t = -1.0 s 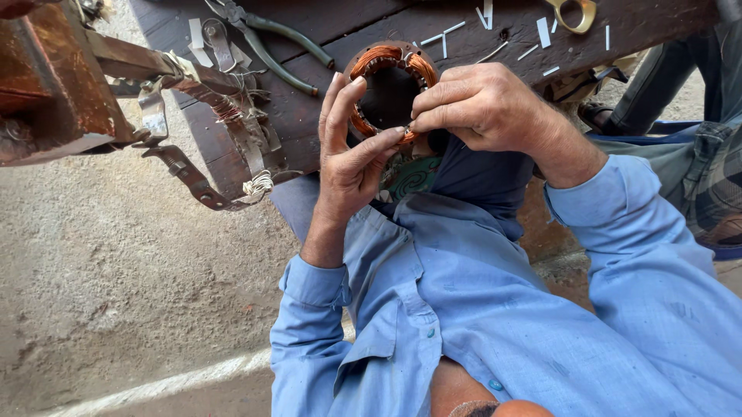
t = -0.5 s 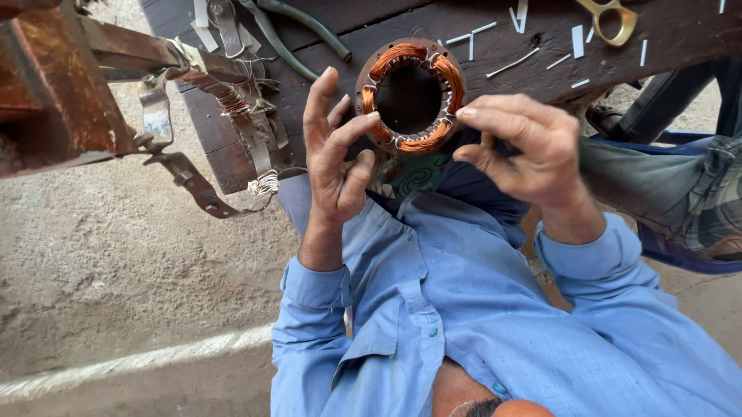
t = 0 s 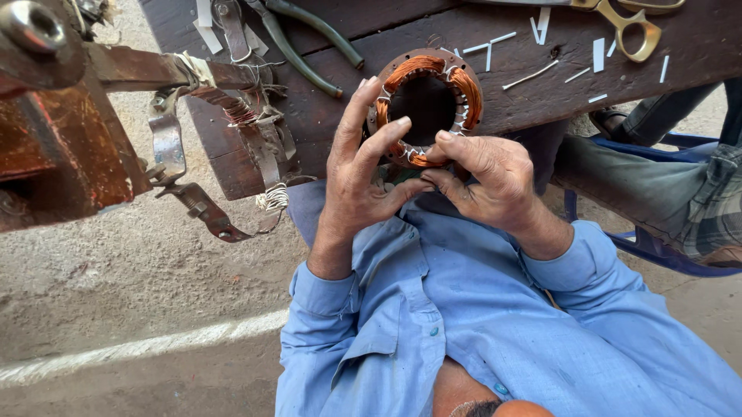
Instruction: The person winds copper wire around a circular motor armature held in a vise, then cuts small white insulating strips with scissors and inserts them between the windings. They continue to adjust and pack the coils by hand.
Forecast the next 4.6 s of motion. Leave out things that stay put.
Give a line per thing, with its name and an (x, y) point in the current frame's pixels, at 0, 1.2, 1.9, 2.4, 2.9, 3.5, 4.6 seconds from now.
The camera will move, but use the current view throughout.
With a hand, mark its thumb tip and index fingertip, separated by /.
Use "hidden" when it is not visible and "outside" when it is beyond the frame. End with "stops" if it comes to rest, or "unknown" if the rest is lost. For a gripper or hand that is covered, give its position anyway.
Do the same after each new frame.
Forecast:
left hand: (437, 189)/(404, 121) (407, 140)/(371, 98) (433, 99)/(427, 57) (456, 90)/(474, 69) (458, 83)/(471, 68) (461, 86)/(472, 71) (410, 74)/(392, 24)
right hand: (425, 173)/(439, 136) (476, 161)/(498, 131) (454, 108)/(487, 104) (462, 109)/(492, 96) (461, 110)/(476, 104) (461, 112)/(477, 104) (427, 72)/(426, 52)

